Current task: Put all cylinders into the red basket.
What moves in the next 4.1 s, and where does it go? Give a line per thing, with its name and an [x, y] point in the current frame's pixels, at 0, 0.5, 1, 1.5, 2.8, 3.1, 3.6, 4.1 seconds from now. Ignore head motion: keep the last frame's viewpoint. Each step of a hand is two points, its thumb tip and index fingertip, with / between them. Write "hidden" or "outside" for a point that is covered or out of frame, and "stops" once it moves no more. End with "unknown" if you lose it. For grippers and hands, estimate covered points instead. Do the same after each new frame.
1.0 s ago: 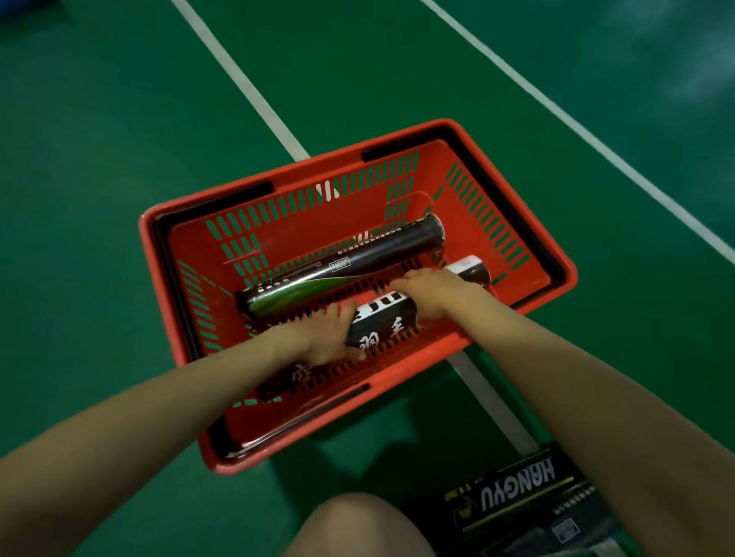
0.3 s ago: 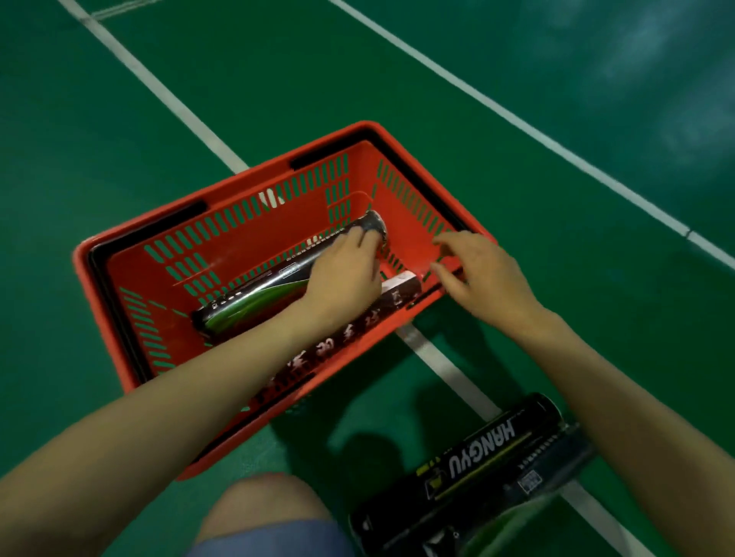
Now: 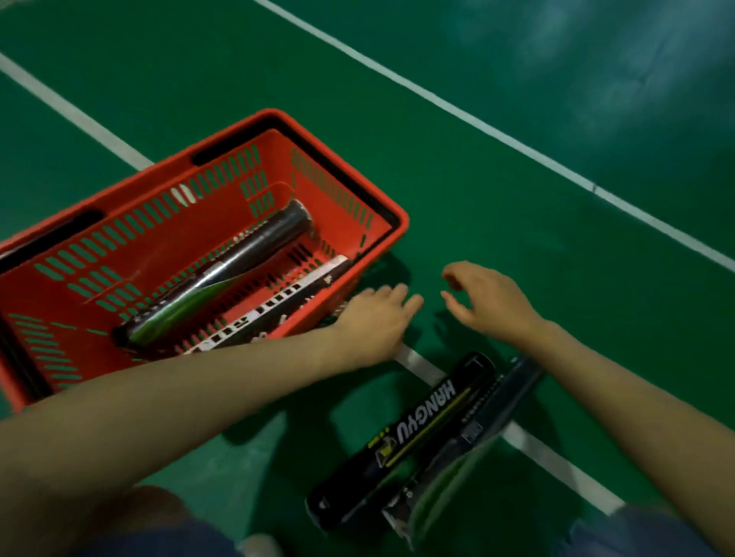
black HANGYU shuttlecock tube: [402, 439] [407, 437] [403, 405] [445, 348] [206, 236] [196, 251] [192, 263] [205, 265]
gray and green shuttlecock tube: [462, 450] [469, 444] [472, 445] [501, 372] [346, 216] [310, 214] [235, 264] [228, 292]
left hand: [392, 328]/[403, 303] [420, 444]/[422, 382] [424, 419]/[405, 364] [454, 373]/[440, 303] [227, 268]/[207, 188] [212, 269]/[202, 205] [182, 285]/[189, 232] [189, 289]/[193, 243]
right hand: [440, 290]/[443, 277] [493, 421]/[472, 390] [487, 440]/[449, 417] [497, 384]/[468, 348] [374, 221]/[319, 199] [349, 212]/[293, 189] [257, 276]/[216, 239] [254, 305]/[221, 267]

